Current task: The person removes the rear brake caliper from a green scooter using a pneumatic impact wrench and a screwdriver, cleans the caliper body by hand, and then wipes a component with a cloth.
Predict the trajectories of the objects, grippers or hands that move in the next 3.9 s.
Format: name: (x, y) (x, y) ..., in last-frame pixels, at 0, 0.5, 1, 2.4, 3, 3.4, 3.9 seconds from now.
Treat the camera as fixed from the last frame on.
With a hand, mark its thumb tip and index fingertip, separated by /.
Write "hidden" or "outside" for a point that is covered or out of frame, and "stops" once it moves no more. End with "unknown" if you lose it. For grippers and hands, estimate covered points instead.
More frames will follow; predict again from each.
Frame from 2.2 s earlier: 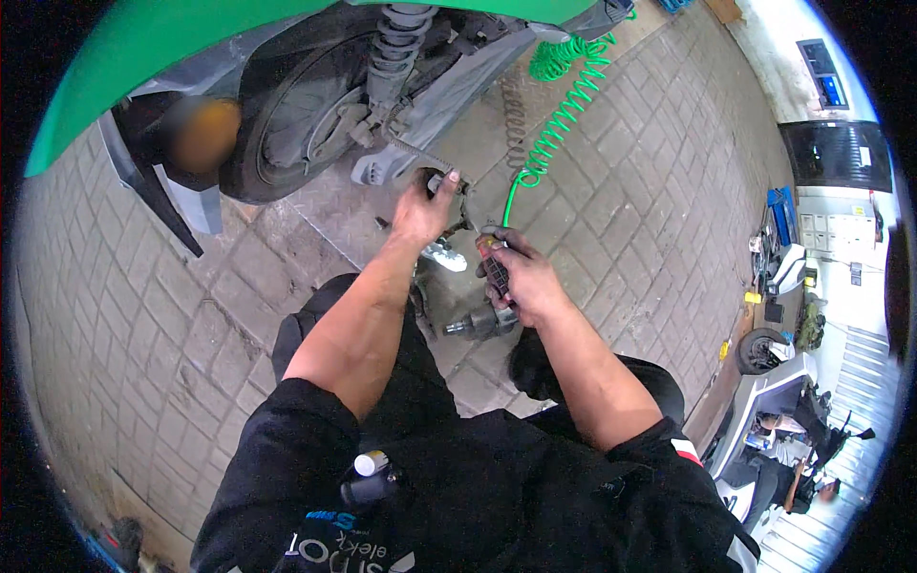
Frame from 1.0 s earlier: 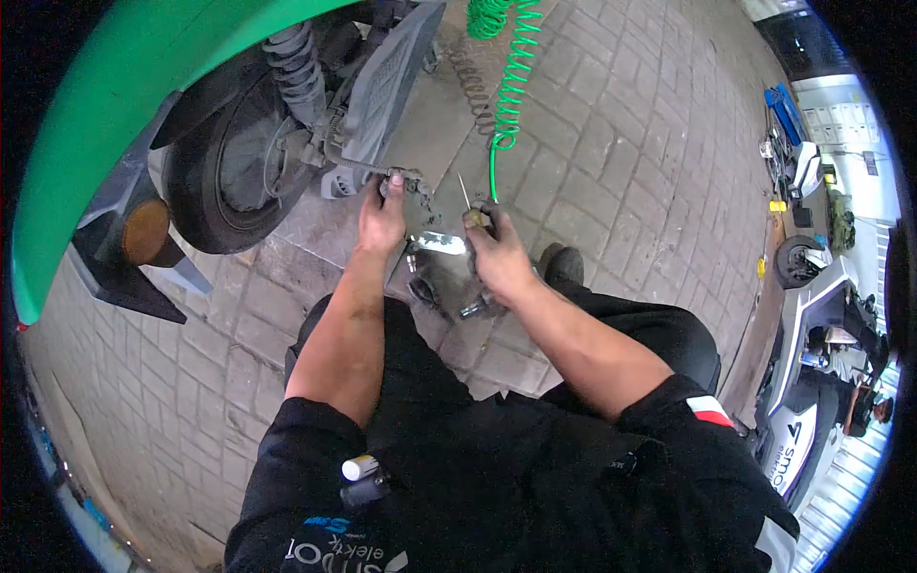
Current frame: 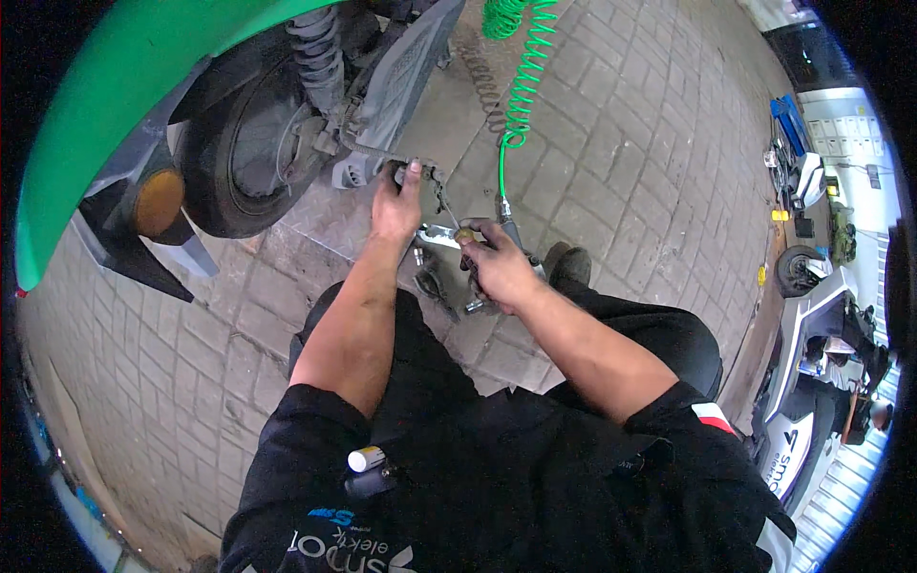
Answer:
grey metal brake caliper: (424, 186) (425, 189) (433, 200) (414, 191) (402, 196) (402, 190) (411, 187)
screwdriver with yellow and black handle: (464, 235) (450, 230) (503, 208) hidden hidden (470, 292) (470, 292)
long-nose pliers with dark handles: (433, 286) (433, 286) hidden hidden (422, 322) (517, 212) (496, 192)
left hand: (418, 161)/(391, 163) (422, 163)/(397, 165) (405, 165)/(401, 172) (372, 164)/(373, 174) (375, 175)/(359, 174) (394, 152)/(376, 163) (405, 144)/(394, 161)
right hand: (462, 242)/(466, 234) (446, 233)/(457, 221) (468, 228)/(506, 194) (431, 306)/(426, 301) (423, 329)/(418, 319) (524, 230)/(498, 221) (529, 209)/(503, 182)

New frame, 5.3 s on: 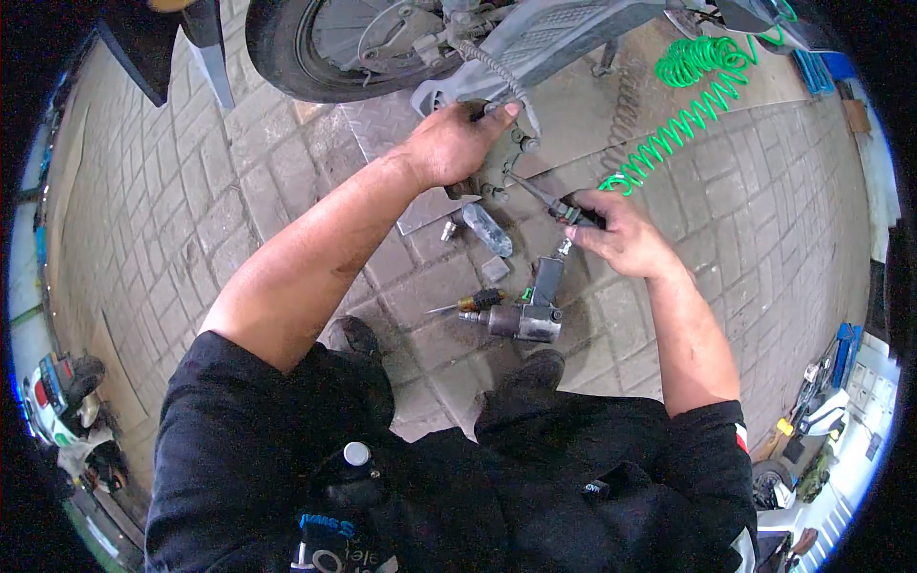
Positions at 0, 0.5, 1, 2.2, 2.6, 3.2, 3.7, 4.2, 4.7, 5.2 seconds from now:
grey metal brake caliper: (491, 158) (502, 176) (486, 159) (452, 163) (444, 166) (465, 147) (479, 151) (475, 155) (447, 149) (407, 153)
long-nose pliers with dark handles: (559, 208) (563, 220) (548, 266) (457, 243) (453, 268) stops
left hand: (519, 106)/(483, 115) (518, 135)/(487, 146) (503, 116)/(471, 131) (471, 109)/(466, 117) (463, 108)/(459, 118) (458, 92)/(466, 101) (470, 99)/(464, 99) (465, 110)/(456, 110) (408, 79)/(451, 89) (392, 120)/(412, 124)
right hand: (573, 236)/(571, 212) (580, 243)/(569, 211) (576, 286)/(559, 264) (453, 246)/(458, 249) (451, 265)/(456, 269) (481, 175)/(494, 129) (479, 172)/(504, 129) (479, 174)/(494, 134) (490, 171)/(506, 138) (442, 175)/(460, 142)

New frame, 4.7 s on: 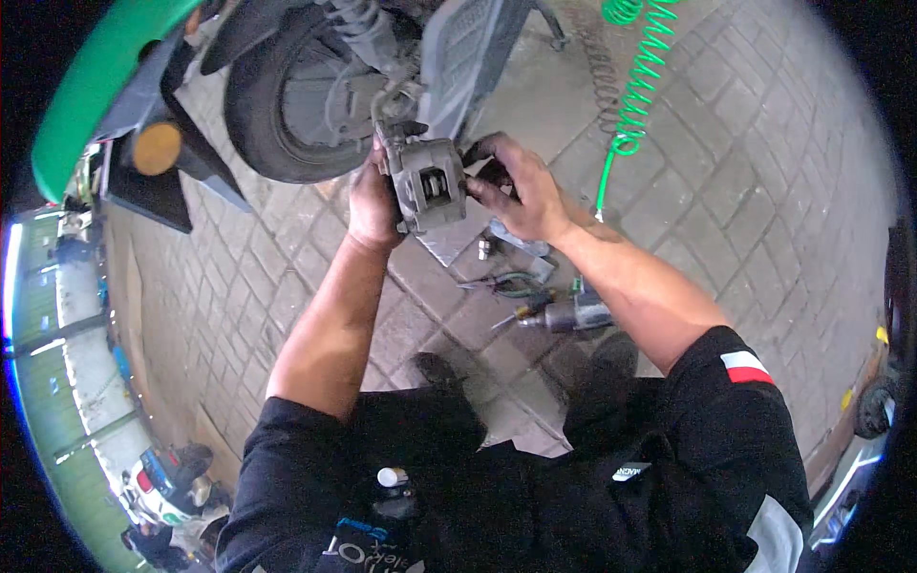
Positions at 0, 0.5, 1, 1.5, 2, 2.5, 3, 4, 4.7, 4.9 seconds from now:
grey metal brake caliper: (428, 183) (392, 201) (428, 195) (447, 161) (487, 169) (483, 168) (487, 170) (483, 170) (482, 176) (490, 178)
long-nose pliers with dark handles: (502, 284) (502, 284) (486, 283) (536, 242) (573, 237) (555, 234) (545, 229) (551, 231) (544, 236) (534, 231)
left hand: (372, 140)/(414, 131) (362, 182)/(392, 175) (423, 186)/(424, 165) (460, 171)/(434, 138) (493, 174)/(470, 148) (490, 173)/(459, 139) (496, 175)/(466, 146) (495, 171)/(461, 145) (483, 180)/(460, 153) (490, 171)/(463, 156)
right hand: (467, 188)/(475, 152) (428, 207)/(434, 173) (503, 285)/(505, 280) (552, 261)/(557, 249) (566, 283)/(576, 265) (550, 279)/(561, 266) (543, 271)/(549, 264) (554, 288)/(555, 278) (544, 287)/(551, 281) (523, 278)/(529, 273)

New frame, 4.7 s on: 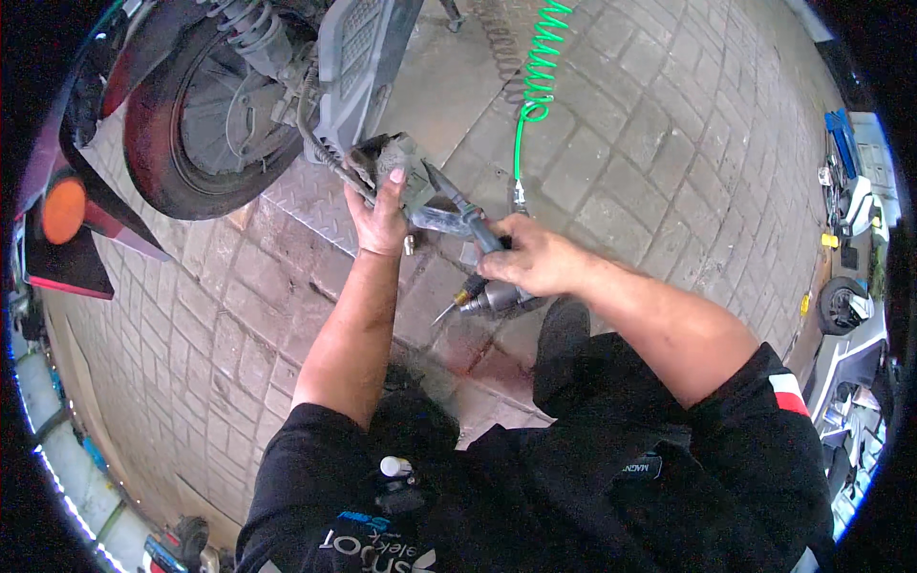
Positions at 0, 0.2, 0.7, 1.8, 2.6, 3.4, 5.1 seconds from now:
long-nose pliers with dark handles: (471, 216) (460, 213) (474, 192) (483, 208) (458, 208) (477, 210) (478, 209)
left hand: (398, 172)/(369, 150) (404, 161)/(373, 152) (414, 157)/(376, 146) (408, 165)/(376, 145) stops
right hand: (482, 268)/(488, 260) (460, 263)/(464, 258) (482, 229)/(479, 226) (496, 265)/(492, 254) (450, 257)/(457, 260) (484, 264)/(479, 253) (487, 263)/(482, 256)

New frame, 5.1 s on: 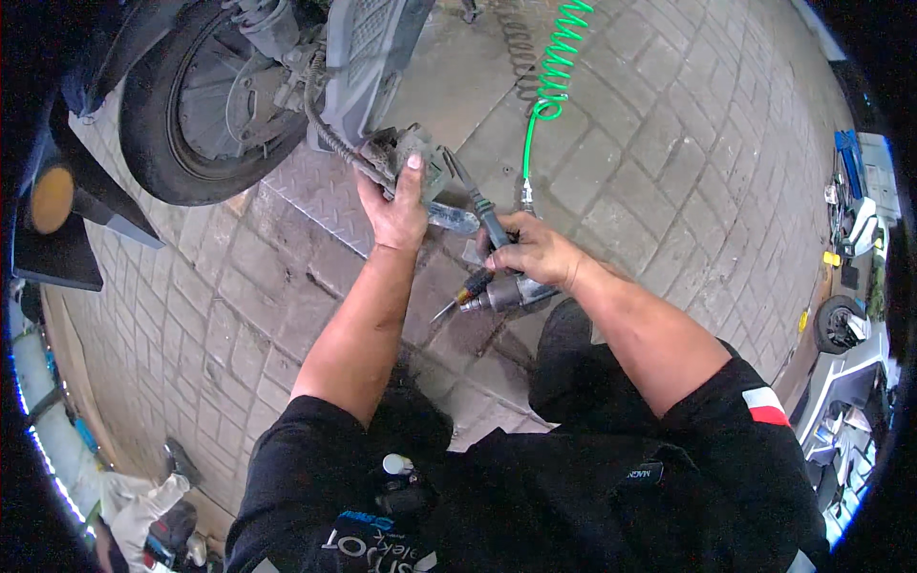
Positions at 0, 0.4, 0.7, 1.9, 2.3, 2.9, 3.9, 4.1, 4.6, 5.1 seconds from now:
grey metal brake caliper: (408, 162) (408, 163) (406, 159) (394, 153) (398, 153) (396, 155) (398, 181) (371, 187) (345, 201) (340, 205)
long-nose pliers with dark handles: (483, 208) (481, 210) (480, 210) (438, 200) (443, 196) (437, 192) (454, 253) (433, 264) (419, 256) (419, 256)
left hand: (415, 158)/(384, 141) (416, 160)/(383, 140) (415, 159)/(381, 136) (416, 151)/(372, 135) (416, 153)/(379, 135) (421, 151)/(374, 140) (364, 170)/(343, 151) (340, 154)/(335, 151) (342, 218)/(332, 178) (337, 223)/(297, 182)
right hand: (490, 265)/(485, 257) (491, 263)/(484, 254) (485, 252)/(491, 241) (419, 222)/(422, 222) (432, 223)/(433, 228) (418, 218)/(427, 220) (453, 274)/(456, 254) (449, 276)/(450, 258) (389, 183)/(355, 191) (359, 187)/(339, 175)

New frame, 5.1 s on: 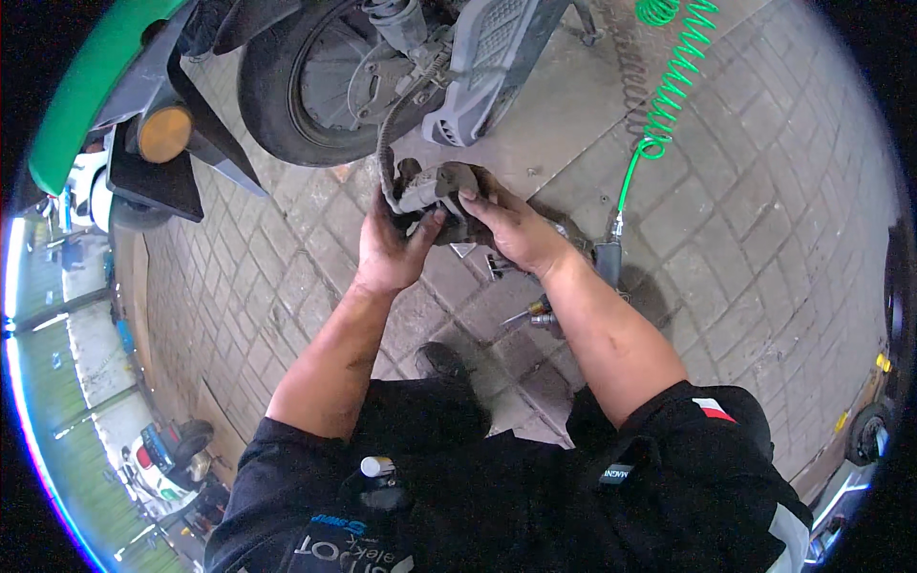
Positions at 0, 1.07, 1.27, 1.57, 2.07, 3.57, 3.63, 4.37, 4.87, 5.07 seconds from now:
grey metal brake caliper: (444, 201) (420, 204) (424, 210) (392, 228) (386, 234) (388, 231) (388, 232) (413, 232) (413, 235) (421, 236)
left hand: (438, 216)/(407, 170) (414, 213)/(394, 170) (409, 225)/(394, 174) (380, 231)/(350, 201) (366, 218)/(352, 193) (382, 213)/(362, 184) (381, 214)/(362, 184) (410, 222)/(377, 186) (402, 224)/(379, 185) (408, 229)/(386, 189)
right hand: (465, 190)/(448, 174) (443, 199)/(432, 176) (467, 186)/(448, 185) (426, 211)/(419, 208) (404, 227)/(402, 205) (407, 223)/(416, 216) (406, 224)/(414, 215) (435, 220)/(438, 209) (432, 231)/(441, 216) (438, 231)/(445, 219)

